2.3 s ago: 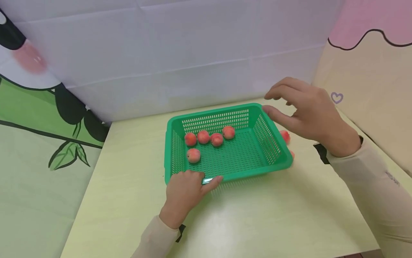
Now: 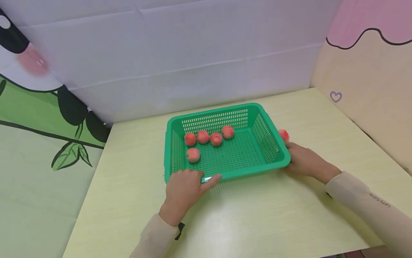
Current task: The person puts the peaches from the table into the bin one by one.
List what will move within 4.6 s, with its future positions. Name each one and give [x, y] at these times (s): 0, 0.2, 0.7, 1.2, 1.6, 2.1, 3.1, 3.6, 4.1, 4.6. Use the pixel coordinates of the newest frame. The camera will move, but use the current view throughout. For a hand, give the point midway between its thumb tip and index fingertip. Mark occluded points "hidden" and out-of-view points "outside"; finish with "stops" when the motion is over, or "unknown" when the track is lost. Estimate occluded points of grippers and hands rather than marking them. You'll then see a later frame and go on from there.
red-pink peach: [295, 148] [297, 144] [301, 134] [291, 123] [278, 119] [251, 118] [209, 124] [206, 134] [203, 141] [205, 141]
right hand: [269, 159] [275, 156] [289, 136] [277, 126] [264, 122] [241, 121] [204, 128] [202, 136] [198, 141] [200, 141]

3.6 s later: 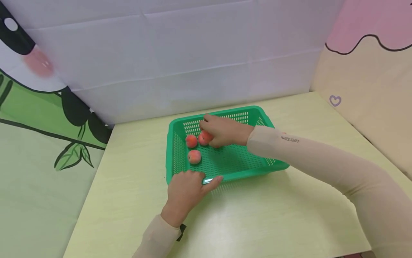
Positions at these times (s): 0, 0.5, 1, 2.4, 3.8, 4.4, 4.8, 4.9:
red-pink peach: [207, 136] [205, 142] [207, 143] [209, 151] [207, 153] [208, 152] stops
right hand: [204, 138] [199, 143] [202, 143] [204, 152] [200, 154] [203, 153] [203, 146] [203, 144]

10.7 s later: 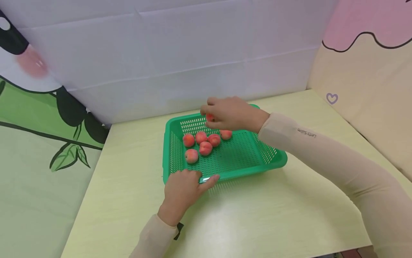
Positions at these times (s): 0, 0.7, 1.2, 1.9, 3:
red-pink peach: [210, 117] [214, 137] [216, 145] [217, 150] [218, 151]
right hand: [201, 121] [209, 138] [211, 145] [212, 150] [217, 140]

